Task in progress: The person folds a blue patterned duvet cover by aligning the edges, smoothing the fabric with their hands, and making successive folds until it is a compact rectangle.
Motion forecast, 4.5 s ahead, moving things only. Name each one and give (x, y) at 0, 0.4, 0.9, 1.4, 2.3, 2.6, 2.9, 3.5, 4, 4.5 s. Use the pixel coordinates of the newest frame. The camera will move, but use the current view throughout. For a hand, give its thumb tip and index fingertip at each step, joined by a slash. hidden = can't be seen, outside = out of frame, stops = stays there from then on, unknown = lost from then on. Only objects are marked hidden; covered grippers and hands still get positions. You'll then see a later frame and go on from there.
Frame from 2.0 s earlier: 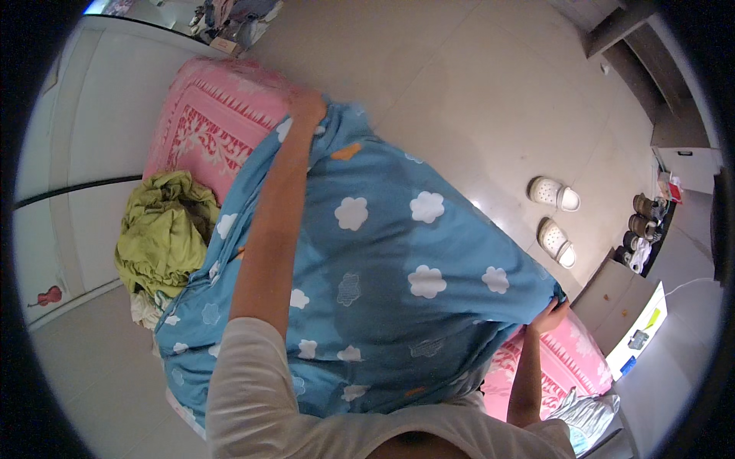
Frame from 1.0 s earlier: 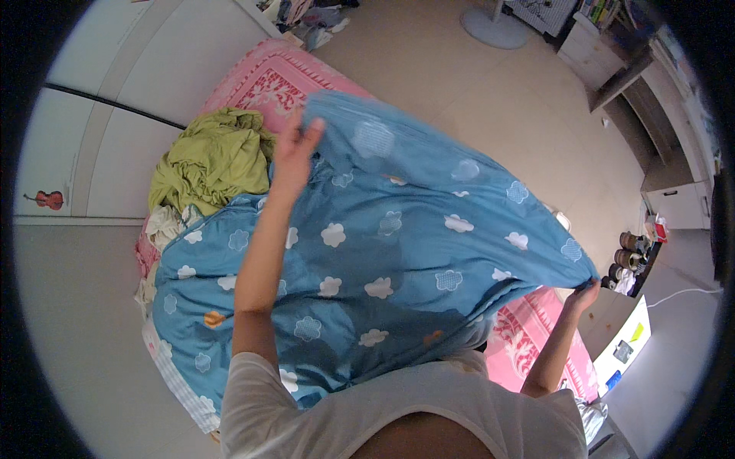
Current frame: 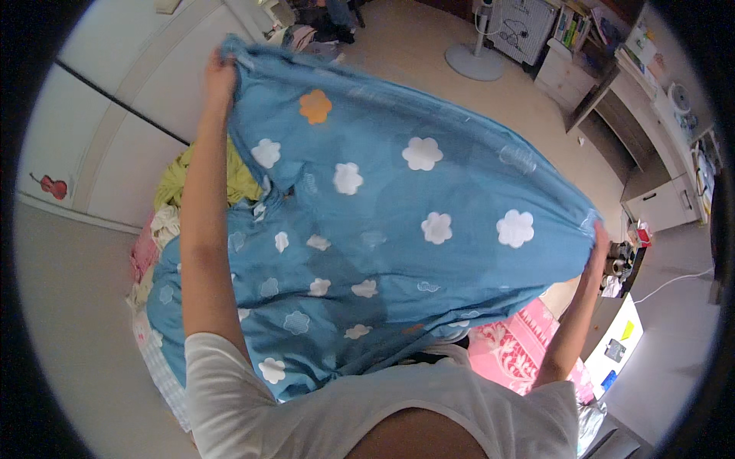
blue cloud-patterned duvet cover: (362, 224) (339, 238) (307, 268) (310, 278) (313, 292) (316, 295) (322, 310) (318, 314) (320, 312) (323, 309)
left hand: (234, 49)/(227, 39) (350, 65)/(346, 53) (430, 180)/(434, 159) (304, 200)/(299, 187) (316, 214)/(314, 203) (330, 251)/(322, 240) (334, 270)/(331, 261) stops
right hand: (598, 222)/(590, 221) (531, 219)/(533, 214) (433, 142)/(424, 149) (474, 97)/(465, 99) (495, 145)/(494, 151) (499, 149)/(499, 139) (500, 199)/(499, 197) (418, 243)/(409, 233) (416, 249)/(401, 241) (413, 245)/(403, 233)

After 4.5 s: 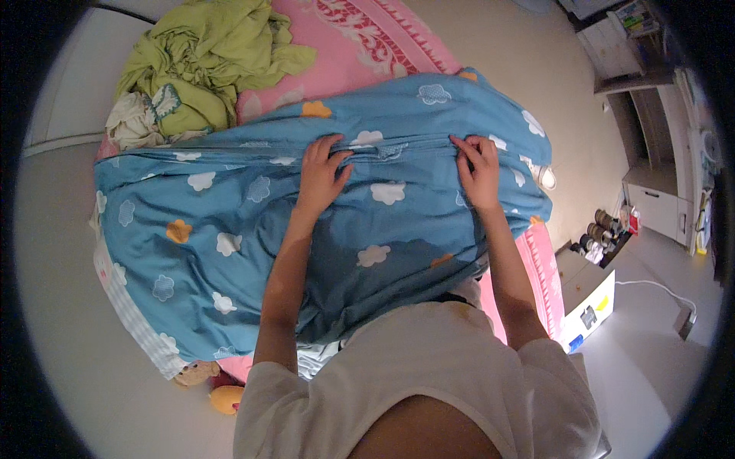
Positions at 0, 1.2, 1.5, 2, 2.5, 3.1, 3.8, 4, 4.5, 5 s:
blue cloud-patterned duvet cover: (333, 218) (325, 227) (316, 229) (335, 220) (344, 217) (350, 213) (345, 210) (359, 210) (358, 219) (329, 211)
left hand: (350, 167)/(348, 154) (346, 165)/(344, 148) (328, 157)/(329, 148) (371, 153)/(371, 137) (381, 148)/(381, 137) (370, 156)/(373, 142) (365, 166)/(367, 149) (382, 171)/(393, 143) stops
right hand: (462, 157)/(455, 140) (460, 150)/(461, 143) (468, 147)/(469, 142) (515, 162)/(513, 159) (530, 153)/(528, 157) (532, 163)/(522, 163) (516, 153)/(525, 150) (523, 159)/(532, 152) (498, 433)/(465, 444) (553, 404)/(532, 412)

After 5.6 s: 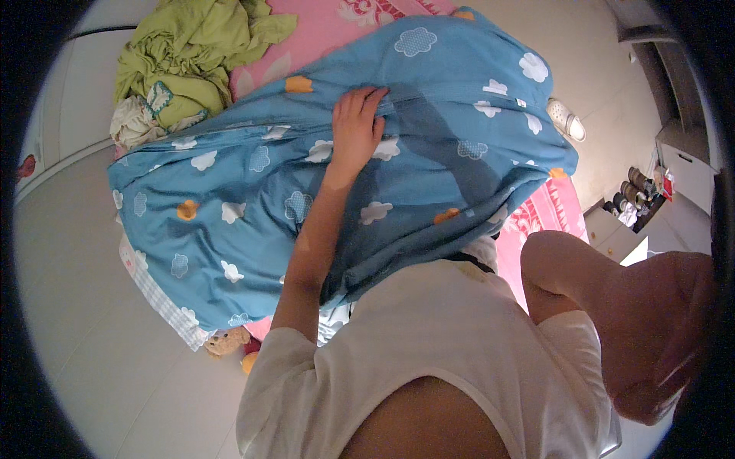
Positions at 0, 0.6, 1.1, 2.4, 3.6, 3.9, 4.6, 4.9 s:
blue cloud-patterned duvet cover: (350, 184) (362, 169) (376, 173) (375, 176) (378, 155) (381, 147) (371, 136) (358, 138)
left hand: (379, 117)/(383, 91) (362, 125)/(362, 111) (361, 130)/(377, 103) (403, 100)/(425, 66) (518, 127)/(525, 110) (512, 136)/(520, 118) (505, 126)/(496, 119) (498, 123)/(489, 121)
right hand: (627, 415)/(617, 421) (534, 104)/(532, 107) (519, 103)/(521, 97) (526, 129)/(530, 111) (525, 129)/(548, 105) (524, 127)/(532, 109) (518, 130)/(527, 104) (508, 129)/(519, 103)

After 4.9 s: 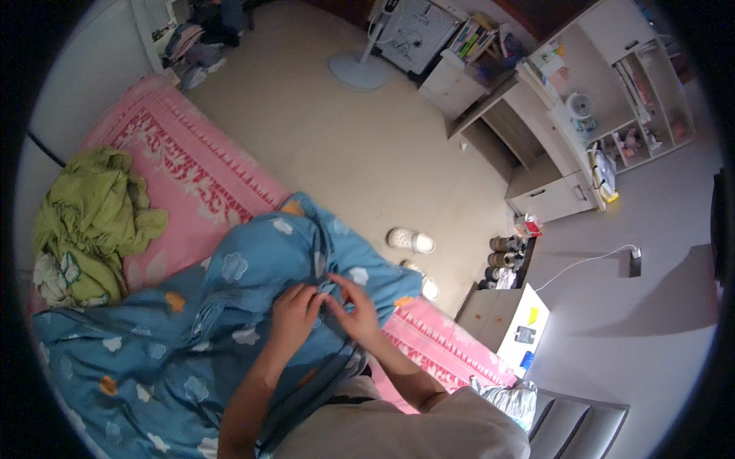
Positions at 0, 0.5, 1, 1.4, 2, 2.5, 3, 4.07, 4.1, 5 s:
blue cloud-patterned duvet cover: (224, 333) (229, 347) (227, 350) (226, 345) (233, 350) (224, 339) (239, 348) (201, 293) (196, 286) (187, 270)
left hand: (322, 295)/(315, 296) (326, 294)/(319, 291) (323, 292)/(318, 287) (329, 302)/(326, 289) (318, 301)/(333, 274) (327, 293)/(333, 266) (254, 311)/(251, 283) (126, 191)/(116, 179) (119, 180)/(108, 171) (81, 179)/(70, 167)
right hand: (332, 296)/(334, 273) (335, 295)/(332, 274) (335, 290)/(329, 273) (346, 285)/(342, 267) (349, 289)/(344, 272) (352, 282)/(355, 279) (374, 273)/(374, 262) (321, 67)/(320, 64) (318, 50)/(316, 47) (305, 35)/(302, 37)

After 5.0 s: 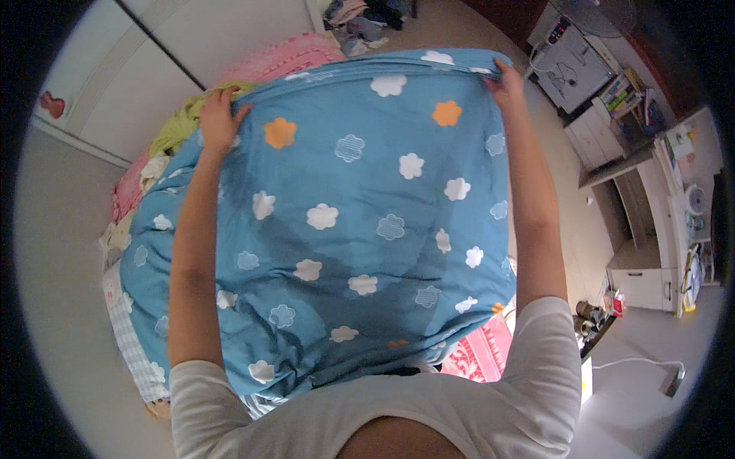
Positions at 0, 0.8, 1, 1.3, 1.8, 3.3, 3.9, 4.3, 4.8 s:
blue cloud-patterned duvet cover: (333, 224) (303, 258) (302, 252) (302, 257) (302, 258) (297, 255) (300, 251) (300, 257) (295, 272)
left hand: (245, 104)/(235, 89) (242, 177)/(242, 162) (229, 163)/(225, 149) (243, 187)/(243, 177) (254, 181)/(254, 167) (245, 156)/(240, 151) (245, 147)/(240, 138) (239, 173)/(236, 159) (227, 182)/(222, 176)
right hand: (498, 56)/(493, 57) (513, 103)/(505, 101) (520, 107)/(511, 103) (510, 113)/(500, 108) (509, 116)/(500, 112) (508, 120)/(498, 115) (511, 117)/(502, 112) (527, 129)/(525, 128) (523, 156)/(520, 156)

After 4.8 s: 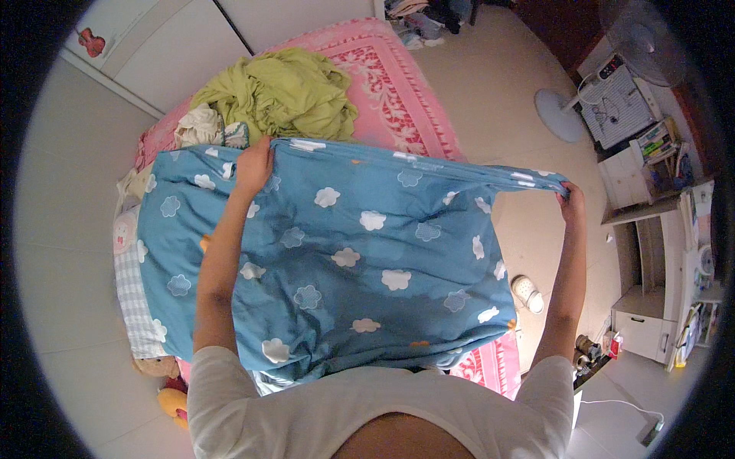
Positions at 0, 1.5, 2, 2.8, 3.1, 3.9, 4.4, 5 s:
blue cloud-patterned duvet cover: (327, 252) (344, 273) (341, 271) (342, 268) (342, 273) (349, 278) (370, 288) (389, 276)
left hand: (273, 147)/(269, 141) (290, 304)/(292, 290) (278, 290)/(279, 276) (339, 344)/(334, 324) (330, 333)/(328, 325) (227, 295)/(235, 291) (494, 320)/(510, 292) (508, 291)/(500, 284)
right hand: (563, 181)/(560, 180) (539, 246)/(536, 247) (555, 236)/(552, 229) (511, 259)/(506, 264) (519, 255)/(512, 254) (505, 304)/(502, 304) (498, 311)/(504, 312) (514, 304)/(535, 278)

